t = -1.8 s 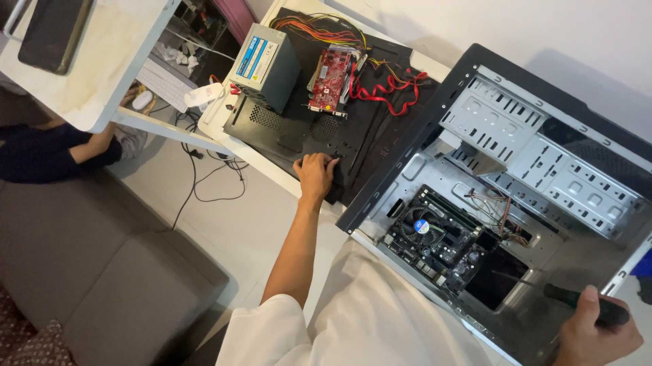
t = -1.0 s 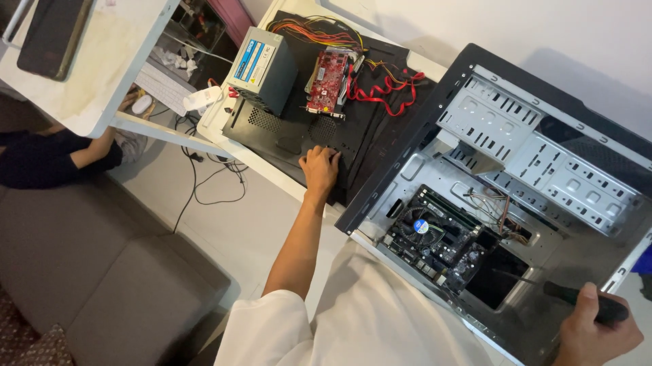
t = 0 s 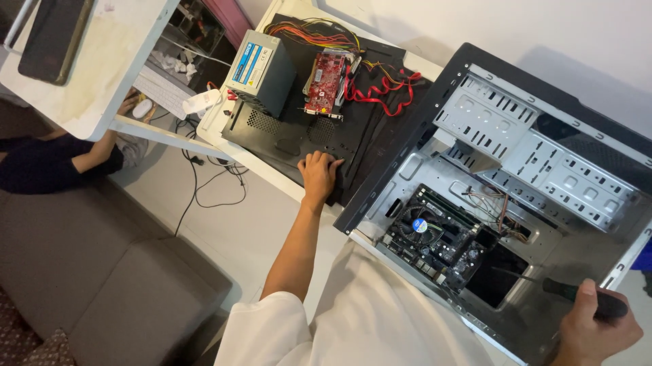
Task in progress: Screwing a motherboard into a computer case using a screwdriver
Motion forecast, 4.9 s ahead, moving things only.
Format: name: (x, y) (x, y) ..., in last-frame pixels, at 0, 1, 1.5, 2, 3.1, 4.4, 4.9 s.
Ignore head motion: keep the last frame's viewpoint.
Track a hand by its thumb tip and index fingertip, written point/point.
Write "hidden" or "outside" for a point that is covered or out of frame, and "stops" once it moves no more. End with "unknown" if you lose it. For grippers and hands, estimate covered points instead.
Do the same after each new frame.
left hand: (340, 160)/(333, 164) (337, 150)/(341, 155) (337, 157)/(338, 165) (334, 153)/(336, 161) (325, 170)/(326, 163) (326, 166)/(327, 171) (329, 166)/(328, 171)

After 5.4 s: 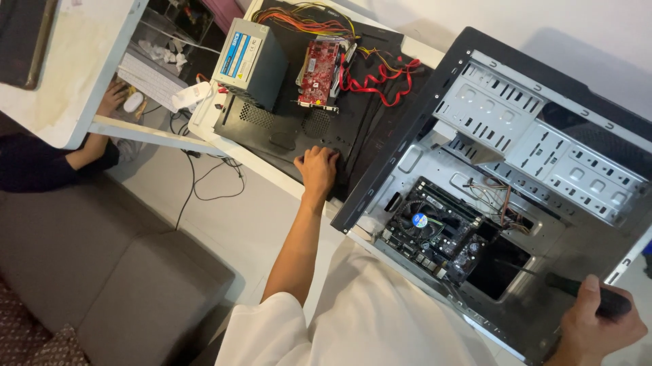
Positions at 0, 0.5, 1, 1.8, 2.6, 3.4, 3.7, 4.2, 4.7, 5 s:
left hand: (334, 155)/(334, 157) (338, 155)/(330, 151) (324, 151)/(321, 149) (320, 143)/(322, 143) (380, 168)/(374, 164) (311, 151)/(315, 154) (316, 153)/(318, 157) (327, 154)/(325, 149) (318, 148)/(318, 146) (314, 156)/(314, 158)

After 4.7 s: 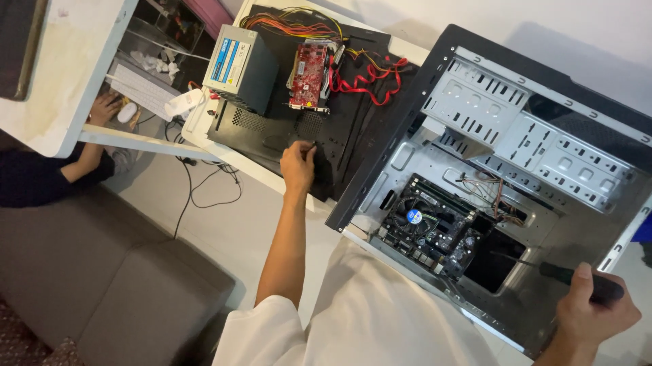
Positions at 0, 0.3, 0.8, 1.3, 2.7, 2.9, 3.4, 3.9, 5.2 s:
black-handled screwdriver: (554, 271) (554, 271) (554, 272) (554, 271) (551, 269) (560, 273) (538, 293) (527, 290) (524, 266)
small metal screw: hidden hidden hidden hidden hidden hidden (443, 223) (450, 230) (467, 208)
left hand: (312, 149)/(311, 147) (309, 157)/(308, 159) (327, 152)/(325, 148) (325, 149)/(325, 152) (322, 146)/(328, 149) (343, 153)/(350, 163) (436, 205)/(437, 223) (449, 219)/(444, 234) (465, 206)/(467, 202)
right hand: (577, 271)/(582, 278) (578, 268)/(583, 277) (577, 270)/(585, 276) (577, 269)/(583, 277) (573, 271)/(581, 275) (586, 270)/(584, 279) (590, 328)/(571, 302) (575, 326)/(562, 301) (556, 293)/(551, 281)

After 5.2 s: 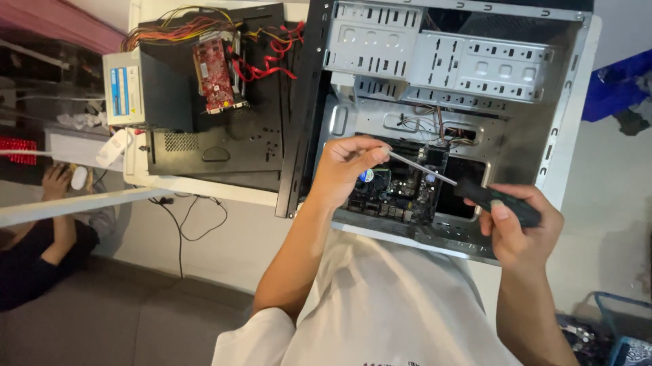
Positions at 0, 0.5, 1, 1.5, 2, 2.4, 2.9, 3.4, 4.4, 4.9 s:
black-handled screwdriver: (464, 188) (469, 176) (480, 176) (453, 190) (381, 190) (347, 185) (335, 186) (332, 186) (331, 180) hidden
small metal screw: (388, 153) (398, 143) (405, 145) (391, 161) hidden hidden hidden hidden hidden hidden
left hand: (385, 152)/(388, 147) (394, 143)/(399, 137) (388, 157)/(372, 151) (379, 137)/(354, 130) (382, 132)/(360, 130) (322, 94)/(326, 79) (307, 90)/(318, 85) (307, 87)/(319, 83) (308, 82)/(321, 76) (308, 170)/(272, 142)
right hand: (497, 203)/(493, 192) (505, 185)/(495, 181) (506, 182)/(509, 179) (472, 196)/(479, 191) (384, 203)/(384, 179) (345, 197)/(346, 182) (334, 198)/(333, 180) (332, 197)/(333, 181) (336, 207)/(332, 183) (337, 201)/(336, 182)

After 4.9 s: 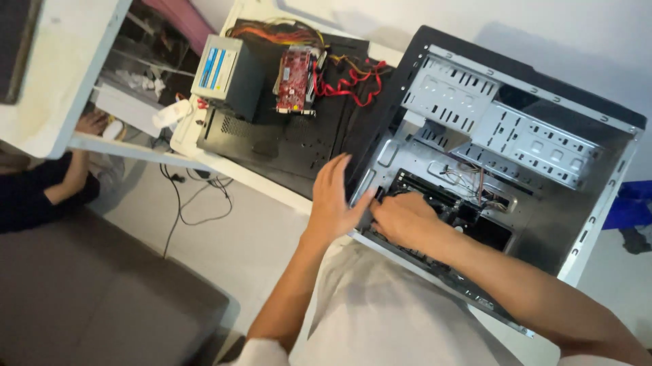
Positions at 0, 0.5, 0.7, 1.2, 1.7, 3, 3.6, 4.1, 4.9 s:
left hand: (371, 190)/(349, 157) (361, 205)/(344, 167) (366, 211)/(346, 169) (365, 203)/(346, 169) stops
right hand: (378, 227)/(380, 210) (381, 218)/(383, 219) (392, 225)/(375, 210) (387, 226)/(386, 219) (392, 234)/(380, 223) (393, 228)/(382, 219) (392, 226)/(383, 221) (387, 225)/(384, 220) (393, 231)/(386, 224)

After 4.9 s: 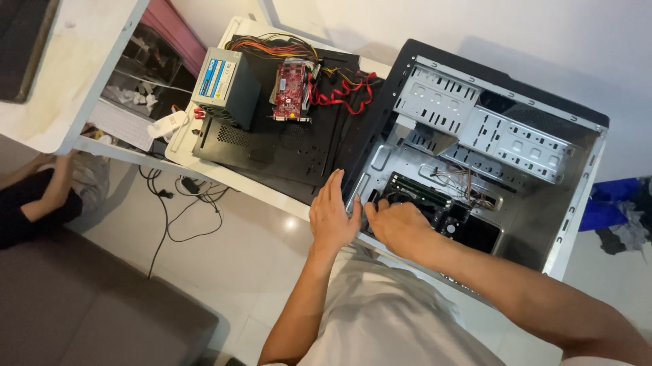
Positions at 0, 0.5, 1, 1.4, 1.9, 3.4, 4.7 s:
right hand: (388, 227)/(381, 221) (387, 219)/(381, 215) (388, 222)/(380, 214) (386, 222)/(382, 216) (385, 225)/(379, 217) (379, 226)/(373, 213) (381, 216)/(375, 212)

